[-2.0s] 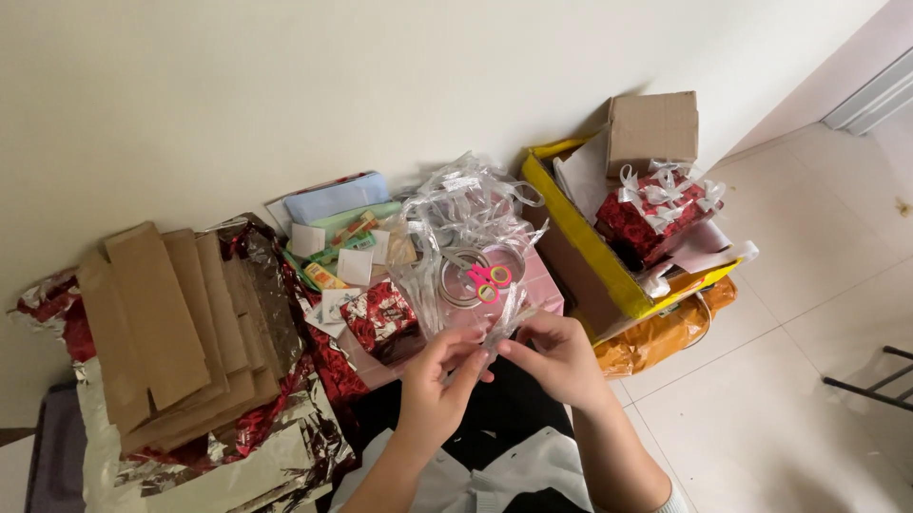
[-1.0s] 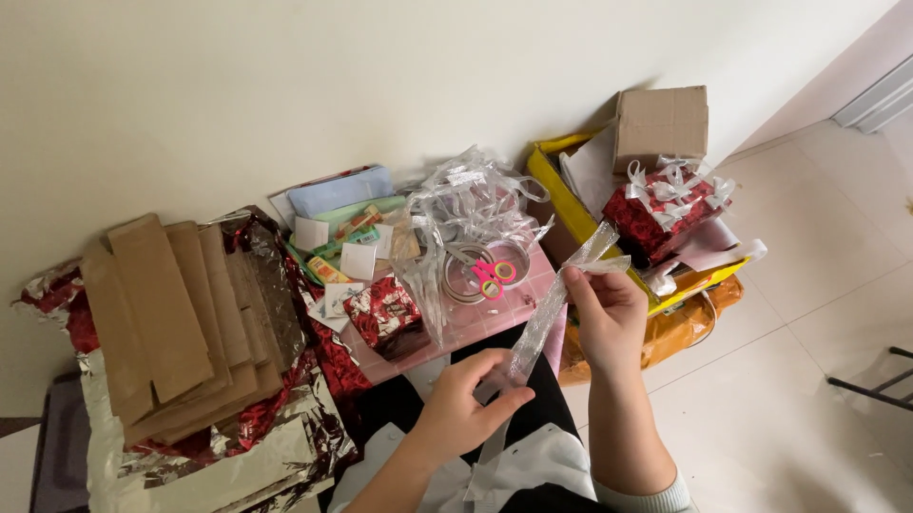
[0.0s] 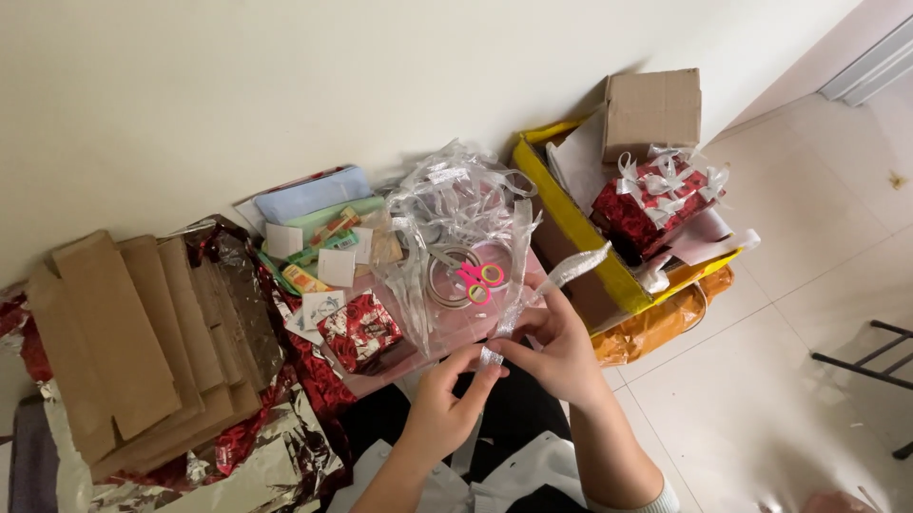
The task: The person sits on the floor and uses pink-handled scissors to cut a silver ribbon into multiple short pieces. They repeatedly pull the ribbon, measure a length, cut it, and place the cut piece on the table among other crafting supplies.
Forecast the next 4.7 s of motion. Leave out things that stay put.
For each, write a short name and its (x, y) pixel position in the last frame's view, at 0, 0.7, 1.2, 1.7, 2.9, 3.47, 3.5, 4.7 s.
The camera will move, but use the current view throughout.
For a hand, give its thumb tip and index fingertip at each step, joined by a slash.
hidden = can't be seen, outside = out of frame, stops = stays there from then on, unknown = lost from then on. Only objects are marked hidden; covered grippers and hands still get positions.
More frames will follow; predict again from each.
silver ribbon strip: (502, 331) (508, 361) (517, 324) (509, 343) (502, 339) (505, 345) (507, 346) (500, 369)
left hand: (495, 367)/(502, 361) (477, 347)/(490, 337) (490, 350)/(493, 349) (512, 378)/(499, 387) (490, 401)/(482, 402) (488, 366)/(497, 369) (488, 363)/(497, 369) (491, 333)/(505, 315)
right hand: (492, 345)/(513, 278) (505, 353)/(487, 342) (503, 312)/(502, 307) (505, 297)/(508, 299) (504, 294)/(514, 294) (507, 367)/(497, 333) (498, 379)/(486, 339) (509, 356)/(498, 354)

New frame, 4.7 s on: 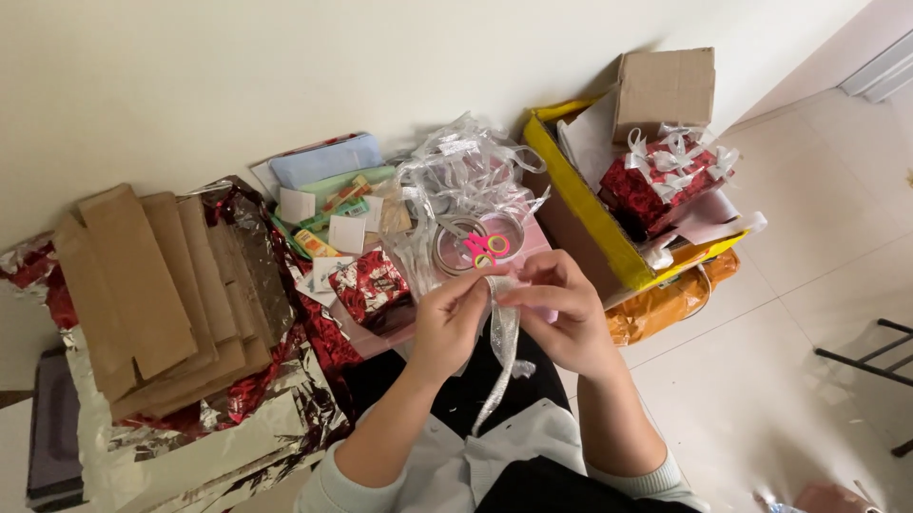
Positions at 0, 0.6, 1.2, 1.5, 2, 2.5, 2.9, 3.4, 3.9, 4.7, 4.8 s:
silver ribbon strip: (502, 316) (484, 314) (454, 315) (461, 328) (481, 294) (468, 279) (470, 275) (473, 302) (464, 304) (470, 315) (469, 315)
pink-handled scissors: (478, 245) (478, 245) (478, 245) (478, 245) (478, 245) (471, 239) (475, 241) (539, 277) (566, 289) (518, 291) (518, 291)
left hand: (494, 283)/(509, 266) (482, 280)/(498, 260) (449, 307)/(464, 291) (450, 328)/(468, 306) (473, 304)/(488, 285) (463, 279)/(481, 268) (464, 281)/(477, 295) (467, 282)/(484, 300) (460, 285)/(475, 294) (469, 299)/(484, 314) (468, 299)/(482, 314)
right hand: (511, 305)/(501, 301) (493, 305)/(497, 292) (462, 340)/(455, 338) (460, 339)/(464, 311) (477, 291)/(476, 291) (494, 263)/(487, 245) (503, 260)/(498, 244) (555, 310)/(551, 261) (593, 320)/(590, 276) (549, 304)/(530, 278) (549, 299)/(529, 280)

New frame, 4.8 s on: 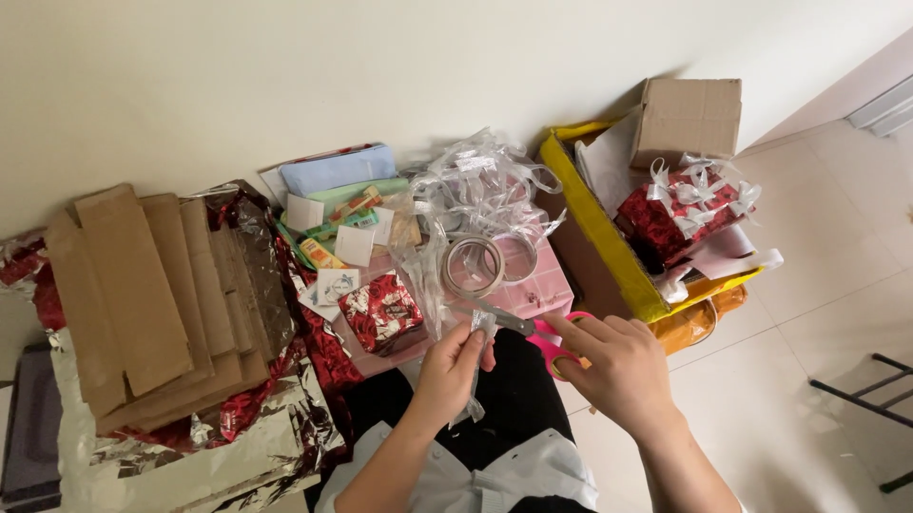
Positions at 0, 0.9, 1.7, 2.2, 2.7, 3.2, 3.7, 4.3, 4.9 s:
silver ribbon strip: (479, 349) (477, 329) (490, 318) (490, 351) (426, 348) (412, 358) (390, 357) (404, 358) (423, 369)
silver ribbon strip: (424, 282) (424, 282) (424, 282) (424, 282) (424, 282) (424, 282) (424, 282) (428, 254) (460, 290)
pink-handled scissors: (535, 331) (496, 268) (440, 288) stops
small red foil-wrapped gift box: (379, 312) (379, 312) (379, 312) (379, 312) (379, 312) (377, 312) (354, 313) stops
left hand: (479, 333)/(493, 349) (472, 316)/(486, 335) (487, 324)/(501, 333) (492, 349)/(503, 367) (422, 359)/(435, 375) (404, 360)/(416, 373) (382, 353)/(398, 372) (398, 363)/(412, 377) (416, 341)/(439, 359)
right hand: (566, 340)/(547, 319) (509, 276)/(513, 280) (490, 324)/(485, 309) (496, 338)/(487, 338) (432, 317)/(423, 300) (435, 327)/(411, 316) (422, 308)/(426, 288) (436, 295)/(433, 297) (480, 313)/(482, 290)

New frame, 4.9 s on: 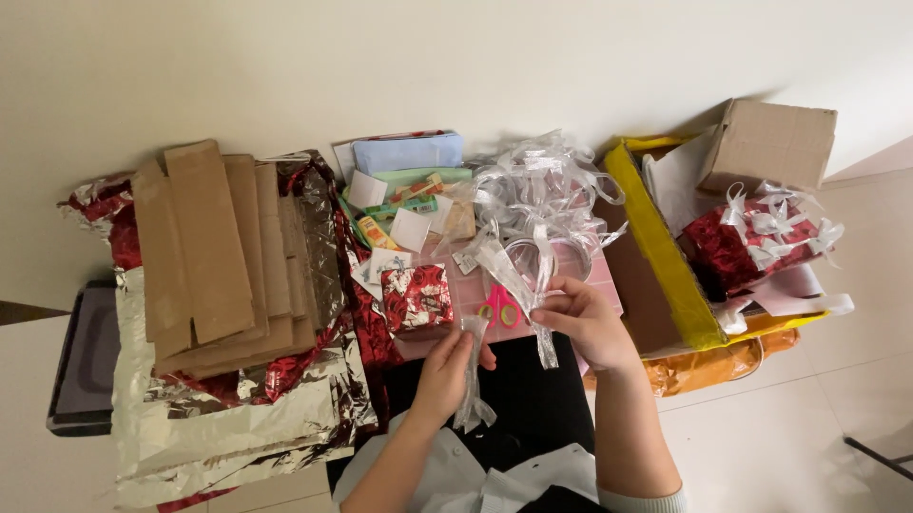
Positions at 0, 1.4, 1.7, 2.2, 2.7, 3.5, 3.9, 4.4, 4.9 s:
silver ribbon strip: (472, 363) (505, 330) (517, 328) (524, 316) (517, 314) (529, 335) (537, 336) (551, 346) (548, 350)
silver ribbon strip: (521, 289) (568, 307) (583, 319) (563, 332) (549, 320) (569, 382) (552, 353) (564, 361) hidden
left hand: (469, 334)/(488, 355) (497, 293)/(517, 294) (511, 294)/(533, 287) (517, 315)/(535, 313) (514, 314)/(534, 311) (520, 327)/(519, 351) (538, 338)/(558, 325) (547, 354)/(566, 328) (533, 362)/(549, 353)
right hand: (537, 316)/(542, 293) (576, 329)/(572, 304) (603, 323)/(594, 306) (549, 369)/(548, 343) (533, 365)/(528, 327) (575, 351)/(564, 331) (559, 357)/(554, 351) (551, 352)/(555, 352) (549, 367)/(543, 332)

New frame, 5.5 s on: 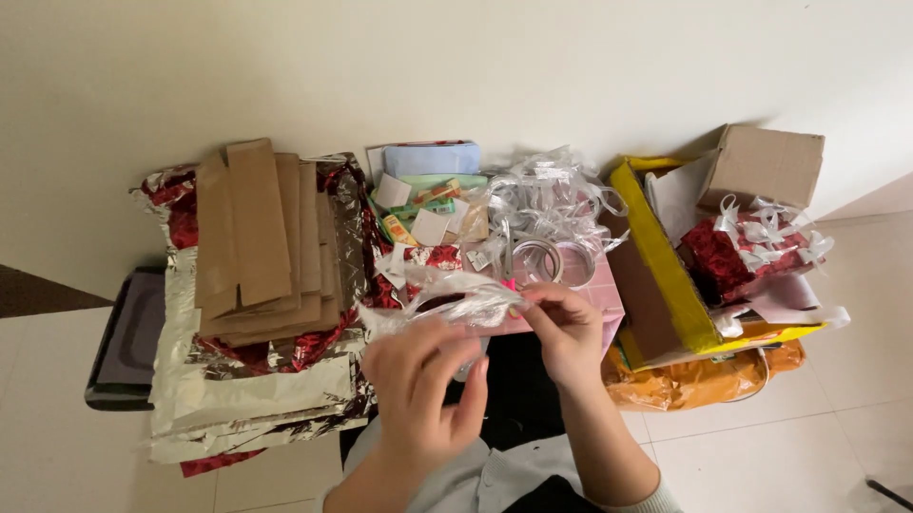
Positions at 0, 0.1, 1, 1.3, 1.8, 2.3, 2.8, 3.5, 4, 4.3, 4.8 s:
silver ribbon strip: (454, 299) (465, 285) (487, 357) (482, 351) (500, 319) (490, 328) (504, 300) (459, 269) (440, 259) (449, 263) (449, 255)
left hand: (483, 359)/(478, 343) (482, 392)/(485, 393) (461, 338)/(486, 323) (455, 346)/(474, 324) (467, 336)/(485, 347) (472, 349)/(495, 346) (464, 340)/(474, 353) (436, 284)/(441, 281) (432, 281)/(429, 274) (441, 281)/(434, 278) (436, 277)/(430, 269)
right hand: (521, 306)/(524, 300) (517, 305)/(520, 297) (474, 336)/(479, 343) (479, 351)/(487, 345) (473, 344)/(472, 331) (479, 333)/(484, 338) (475, 344)/(477, 354) (454, 282)/(449, 277) (443, 275)/(442, 262) (451, 272)/(450, 266) (451, 276)/(455, 262)

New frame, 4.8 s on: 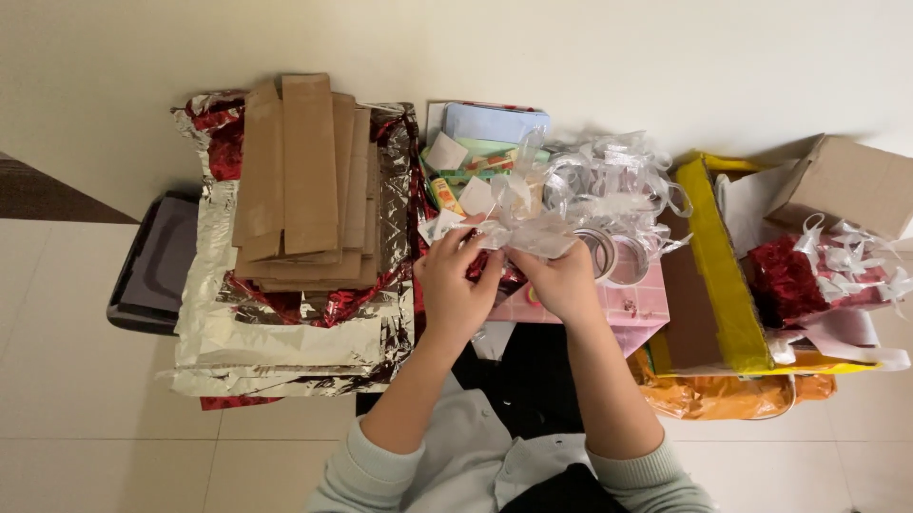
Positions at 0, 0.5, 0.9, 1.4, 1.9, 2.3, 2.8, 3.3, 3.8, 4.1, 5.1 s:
silver ribbon strip: (514, 231) (506, 236) (535, 211) (544, 253) (606, 267) (652, 288) (674, 301) (678, 288) (635, 273) (595, 252) (625, 276)
left hand: (499, 253)/(493, 243) (493, 255)/(492, 252) (515, 252)/(508, 227) (550, 290)/(536, 296) (601, 294)/(584, 312) (617, 320)/(596, 305) (638, 323)/(627, 312) (637, 290)/(629, 314) (601, 285)/(600, 285) (584, 273)/(593, 275) (585, 294)/(586, 287)
right hand: (510, 253)/(516, 239) (510, 259)/(512, 249) (520, 254)/(524, 260) (544, 303)/(553, 308) (593, 326)/(599, 295) (622, 290)/(620, 285) (650, 295)/(647, 288) (643, 293)/(642, 292) (637, 272)/(638, 268) (617, 287)/(609, 278) (560, 292)/(562, 279)

